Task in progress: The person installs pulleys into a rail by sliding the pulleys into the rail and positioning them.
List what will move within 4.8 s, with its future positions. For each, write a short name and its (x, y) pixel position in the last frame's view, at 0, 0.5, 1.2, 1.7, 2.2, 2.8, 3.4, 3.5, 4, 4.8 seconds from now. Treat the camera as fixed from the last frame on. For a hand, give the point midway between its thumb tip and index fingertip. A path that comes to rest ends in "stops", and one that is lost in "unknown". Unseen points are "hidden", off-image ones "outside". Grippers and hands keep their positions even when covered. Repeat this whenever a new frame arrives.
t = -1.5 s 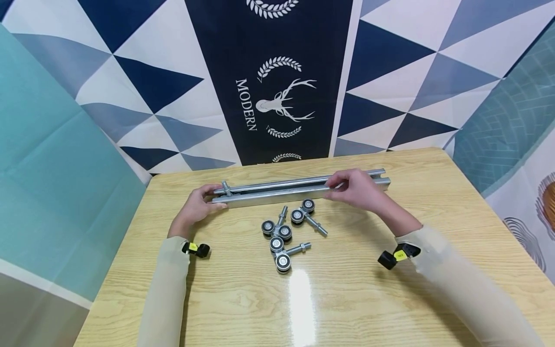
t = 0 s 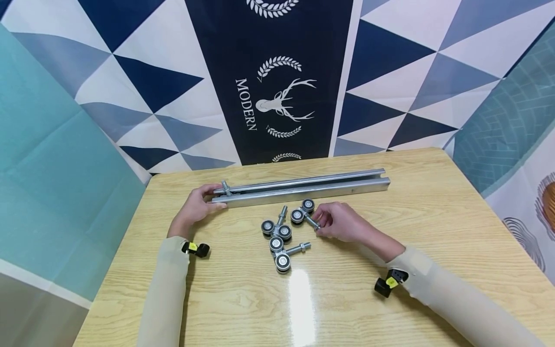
four-wheel metal pulley with threaded bolt: (305, 214) (305, 214) (307, 213) (310, 215) (318, 218) (324, 221) (324, 222) (324, 222) (327, 222) (334, 219)
right hand: (324, 229) (326, 228) (332, 221) (336, 218) (336, 211) (331, 212) (328, 216) (329, 216) (331, 216) (345, 217)

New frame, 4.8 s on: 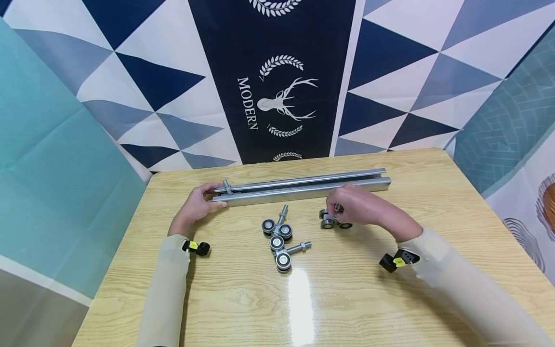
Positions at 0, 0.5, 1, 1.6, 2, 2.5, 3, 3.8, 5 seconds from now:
four-wheel metal pulley with threaded bolt: (335, 219) (334, 218) (334, 219) (336, 219) (337, 216) (340, 208) (345, 197) (364, 182) (398, 170)
right hand: (346, 216) (339, 212) (341, 214) (342, 214) (343, 213) (347, 204) (354, 193) (374, 176) (408, 162)

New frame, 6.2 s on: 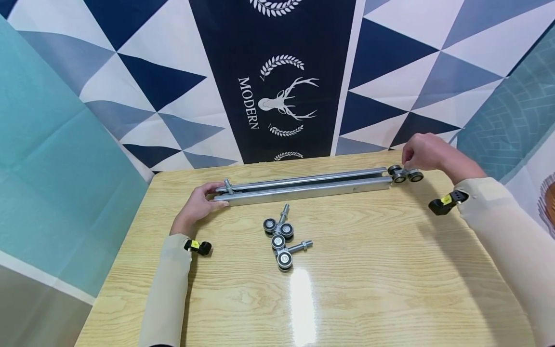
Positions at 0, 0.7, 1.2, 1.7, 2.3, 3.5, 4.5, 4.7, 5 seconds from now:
four-wheel metal pulley with threaded bolt: (406, 173) (400, 179) (400, 179) (395, 178) (390, 178) (387, 177) (377, 176) stops
right hand: (414, 166) (408, 171) (408, 172) (404, 172) (398, 168) (399, 165) (387, 166) stops

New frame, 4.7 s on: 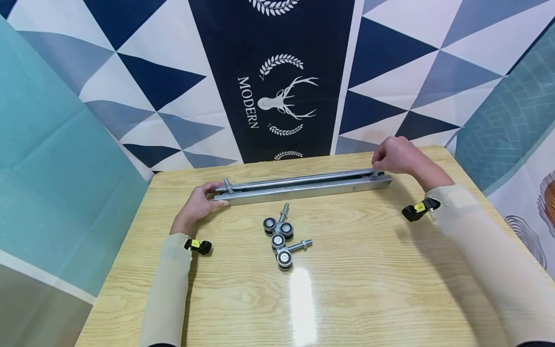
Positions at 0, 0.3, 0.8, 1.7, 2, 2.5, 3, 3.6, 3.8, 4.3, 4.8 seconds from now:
four-wheel metal pulley with threaded bolt: (375, 175) (372, 175) (364, 176) (347, 178) (339, 178) (325, 181) (313, 182) (313, 182) (314, 182) (313, 182) (319, 181)
right hand: (385, 166) (383, 166) (375, 167) (355, 169) (347, 170) (332, 171) (319, 173) (318, 173) (318, 173) (318, 173) (324, 172)

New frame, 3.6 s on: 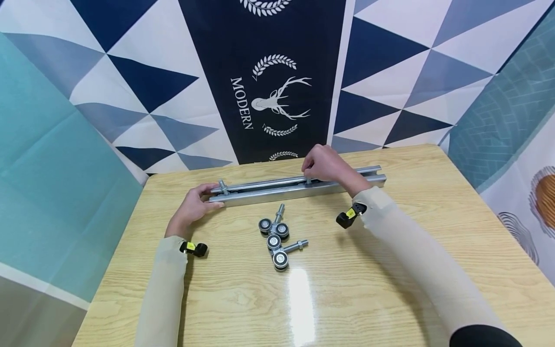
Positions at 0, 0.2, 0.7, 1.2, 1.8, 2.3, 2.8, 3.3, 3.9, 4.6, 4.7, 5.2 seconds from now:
four-wheel metal pulley with threaded bolt: (308, 182) (308, 182) (308, 182) (314, 181) (302, 183) (293, 184) (293, 184) (292, 184) (293, 183) (292, 184) (289, 185) (279, 185)
right hand: (313, 173) (313, 173) (313, 173) (319, 171) (306, 174) (296, 174) (296, 174) (296, 174) (298, 173) (295, 175) (292, 175) (281, 176)

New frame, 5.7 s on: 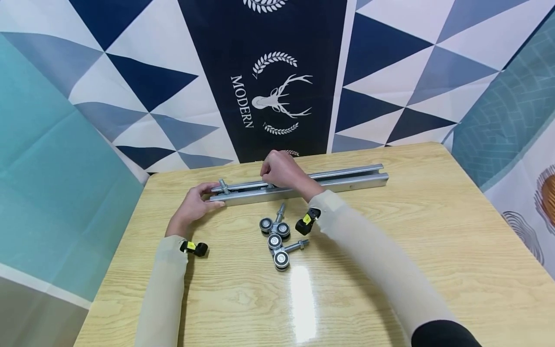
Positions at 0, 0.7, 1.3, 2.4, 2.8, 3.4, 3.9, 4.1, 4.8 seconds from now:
right hand: (272, 177) (275, 176) (272, 176) (272, 170) (279, 167) (286, 183) (294, 199) (298, 205) (304, 235)

